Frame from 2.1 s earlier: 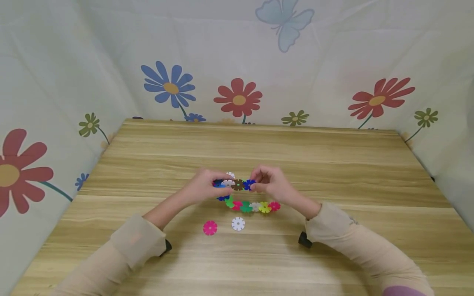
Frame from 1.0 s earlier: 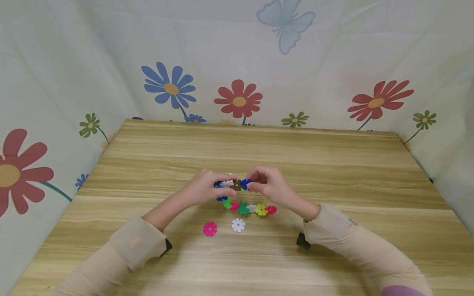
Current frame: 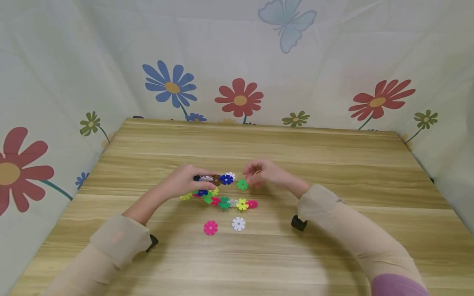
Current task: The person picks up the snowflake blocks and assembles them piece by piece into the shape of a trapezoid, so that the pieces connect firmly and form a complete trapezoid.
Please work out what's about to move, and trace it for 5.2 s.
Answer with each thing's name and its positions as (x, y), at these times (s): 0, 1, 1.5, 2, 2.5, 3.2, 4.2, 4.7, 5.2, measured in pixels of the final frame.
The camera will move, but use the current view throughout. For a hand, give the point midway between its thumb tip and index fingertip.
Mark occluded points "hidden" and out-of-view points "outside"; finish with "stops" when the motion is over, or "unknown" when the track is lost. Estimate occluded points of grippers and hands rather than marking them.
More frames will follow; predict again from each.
multicolored snowflake block assembly: (219, 195) (218, 195) (221, 195) (228, 194) (232, 193) (235, 194) (236, 196) (237, 194) (219, 187)
green snowflake block: (242, 185) (242, 185) (250, 185) (252, 177) (252, 178) (252, 183) (251, 183) (249, 184) (236, 171)
left hand: (214, 182) (213, 182) (215, 182) (221, 183) (226, 184) (228, 186) (229, 187) (230, 186) (218, 176)
right hand: (241, 177) (238, 185) (245, 182) (247, 175) (248, 176) (249, 179) (248, 181) (247, 180) (244, 197)

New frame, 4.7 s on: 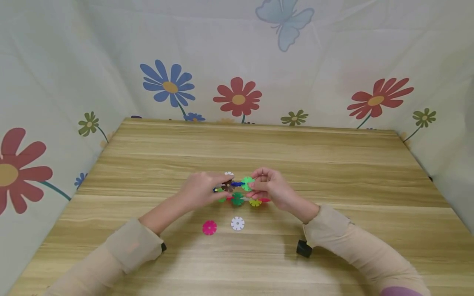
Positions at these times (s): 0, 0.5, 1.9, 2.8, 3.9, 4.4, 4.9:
multicolored snowflake block assembly: (235, 193) (217, 186) (216, 188) (224, 194) (230, 198) stops
green snowflake block: (247, 183) (234, 171) (230, 172) (239, 177) (242, 178) (243, 183) (240, 183)
white snowflake block: (237, 223) (237, 223) (240, 223) (254, 176) (253, 177) (252, 182) (250, 180)
left hand: (229, 186) (216, 175) (213, 177) (220, 181) (222, 183) (224, 187) (230, 185)
right hand: (245, 180) (242, 196) (236, 222) (249, 174) (250, 177) (250, 181) (247, 180)

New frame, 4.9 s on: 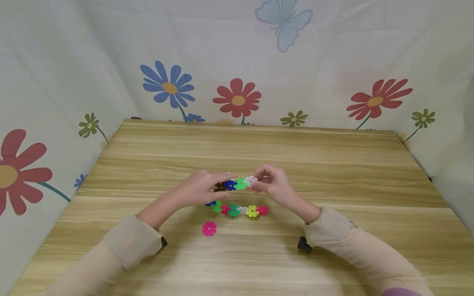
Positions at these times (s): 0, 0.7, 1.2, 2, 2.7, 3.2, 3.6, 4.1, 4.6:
multicolored snowflake block assembly: (232, 201) (225, 201) (203, 196) (194, 192) (194, 192) (196, 195) (203, 198) (216, 198) (219, 199)
green snowflake block: (240, 184) (234, 187) (215, 180) (208, 177) (207, 178) (211, 181) (216, 185) (224, 187) (226, 189)
white snowflake block: (250, 181) (244, 183) (225, 178) (217, 175) (217, 176) (220, 180) (226, 184) (234, 184) (236, 187)
pink snowflake block: (209, 229) (209, 229) (209, 229) (209, 229) (211, 230) (235, 217) (247, 189) (247, 181) (249, 185)
left hand: (230, 186) (232, 187) (214, 181) (206, 178) (206, 179) (210, 183) (215, 185) (222, 189) (224, 190)
right hand: (247, 181) (243, 184) (233, 194) (205, 224) (208, 229) (230, 216) (242, 188) (242, 180) (242, 182)

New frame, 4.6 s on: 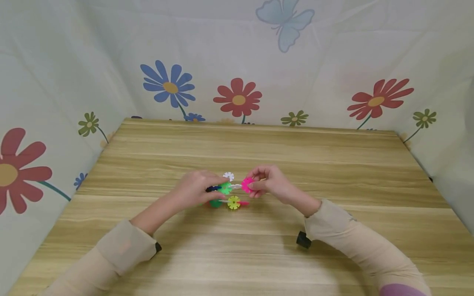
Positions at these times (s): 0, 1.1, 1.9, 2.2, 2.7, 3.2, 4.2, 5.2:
multicolored snowflake block assembly: (219, 198) (227, 201) (228, 202) (226, 197) (211, 192) (190, 198) (194, 202) (204, 198)
green snowflake block: (226, 188) (229, 195) (230, 196) (223, 196) (206, 187) (190, 181) (198, 179) (209, 182)
white snowflake block: (236, 187) (239, 193) (239, 194) (232, 192) (216, 182) (201, 179) (208, 177) (219, 179)
pink snowflake block: (249, 185) (250, 192) (249, 193) (242, 191) (227, 182) (211, 176) (219, 174) (229, 177)
white snowflake block: (228, 177) (228, 177) (228, 177) (228, 177) (228, 177) (228, 177) (231, 177) (245, 172)
left hand: (224, 189) (229, 195) (229, 196) (231, 193) (217, 184) (204, 181) (211, 179) (221, 180)
right hand: (242, 182) (244, 189) (243, 190) (237, 188) (233, 175) (226, 173) (227, 177) (242, 169)

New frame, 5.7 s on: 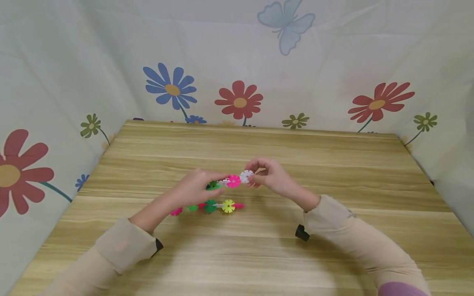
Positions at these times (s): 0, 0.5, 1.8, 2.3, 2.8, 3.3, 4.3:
multicolored snowflake block assembly: (208, 201) (215, 202) (196, 197) (177, 195) (175, 200) (175, 203) (212, 192)
green snowflake block: (213, 185) (216, 186) (198, 173) hidden hidden hidden hidden
white snowflake block: (224, 182) (224, 185) (208, 171) (188, 167) (187, 172) (189, 177) hidden
pink snowflake block: (233, 181) (233, 183) (218, 170) (197, 167) (196, 172) (198, 177) (226, 169)
white snowflake block: (247, 177) (245, 180) (227, 166) (206, 162) (205, 170) (208, 175) (236, 165)
yellow snowflake block: (213, 189) (213, 189) (213, 189) (213, 189) (213, 189) (212, 189) (249, 184)
left hand: (224, 183) (229, 184) (216, 171) (195, 167) (194, 173) (196, 177) (224, 170)
right hand: (242, 174) (241, 178) (232, 172) (217, 181) (208, 185) (209, 189) (244, 183)

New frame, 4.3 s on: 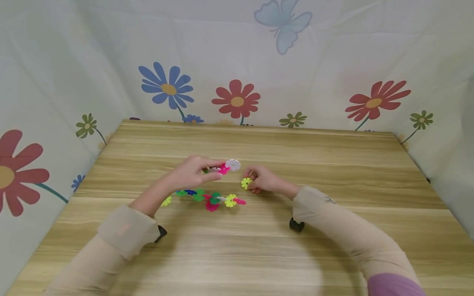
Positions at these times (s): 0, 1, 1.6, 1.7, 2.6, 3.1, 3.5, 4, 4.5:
multicolored snowflake block assembly: (210, 192) (212, 201) (221, 199) (221, 199) (223, 198) (226, 194) (227, 195) (207, 183) (194, 172)
pink snowflake block: (223, 169) (231, 182) (233, 186) (234, 187) (233, 185) (233, 188) (231, 188) (216, 168) (202, 159)
white snowflake block: (233, 165) (241, 178) (244, 182) (244, 182) (243, 183) (242, 186) (241, 183) (225, 163) (211, 154)
yellow snowflake block: (247, 183) (257, 172) (256, 176) (255, 176) (253, 183) (252, 183) (251, 181) (234, 162) (220, 152)
left hand: (221, 170) (229, 184) (230, 187) (231, 188) (230, 186) (234, 188) (236, 188) (221, 170) (207, 161)
right hand: (241, 183) (252, 171) (251, 173) (251, 174) (247, 182) (246, 180) (244, 180) (239, 181) (218, 198)

